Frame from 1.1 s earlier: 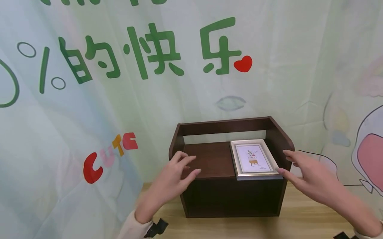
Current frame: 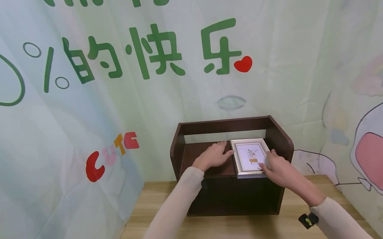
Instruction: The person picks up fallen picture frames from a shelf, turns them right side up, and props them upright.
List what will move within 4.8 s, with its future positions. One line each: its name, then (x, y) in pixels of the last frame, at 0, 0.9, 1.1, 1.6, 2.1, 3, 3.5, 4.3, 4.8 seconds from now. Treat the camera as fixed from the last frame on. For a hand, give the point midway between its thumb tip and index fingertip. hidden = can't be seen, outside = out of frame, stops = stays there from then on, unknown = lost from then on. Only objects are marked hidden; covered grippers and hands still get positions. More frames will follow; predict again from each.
silver picture frame with plant print: (253, 157) (253, 157) (253, 157) (250, 150) (249, 144) (245, 141) (245, 142) (242, 143) (240, 142)
left hand: (222, 145) (227, 150) (227, 150) (226, 136) (223, 129) (218, 131) (219, 139) (216, 136) (220, 132)
right hand: (255, 158) (260, 162) (260, 162) (261, 152) (260, 147) (256, 145) (255, 149) (250, 158) (242, 162)

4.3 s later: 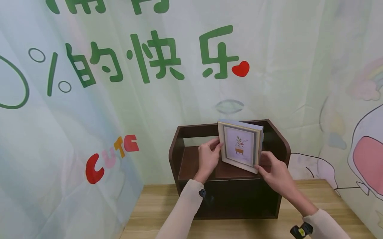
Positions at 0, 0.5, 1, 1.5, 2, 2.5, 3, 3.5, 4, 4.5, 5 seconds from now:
silver picture frame with plant print: (240, 146) (238, 145) (235, 144) (236, 144) (236, 144) (237, 146) (237, 147) (239, 147) (246, 146) (252, 147) (251, 147)
left hand: (215, 139) (219, 134) (224, 134) (222, 134) (222, 131) (231, 132) (232, 134) (236, 133) (248, 133) (261, 135) (260, 135)
right hand: (248, 160) (240, 164) (229, 169) (228, 169) (229, 169) (229, 169) (237, 161) (235, 153) (245, 152) (252, 155) (251, 155)

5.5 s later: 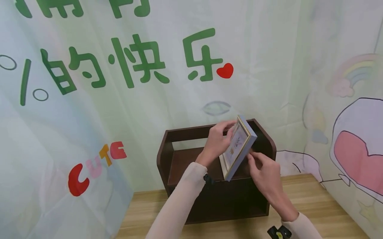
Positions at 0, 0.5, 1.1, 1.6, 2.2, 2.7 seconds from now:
silver picture frame with plant print: (237, 147) (236, 147) (237, 147) (236, 148) (229, 146) (226, 144)
left hand: (227, 126) (222, 130) (221, 132) (213, 135) (204, 140) (201, 143)
right hand: (240, 155) (232, 160) (233, 160) (241, 155) (240, 145) (238, 142)

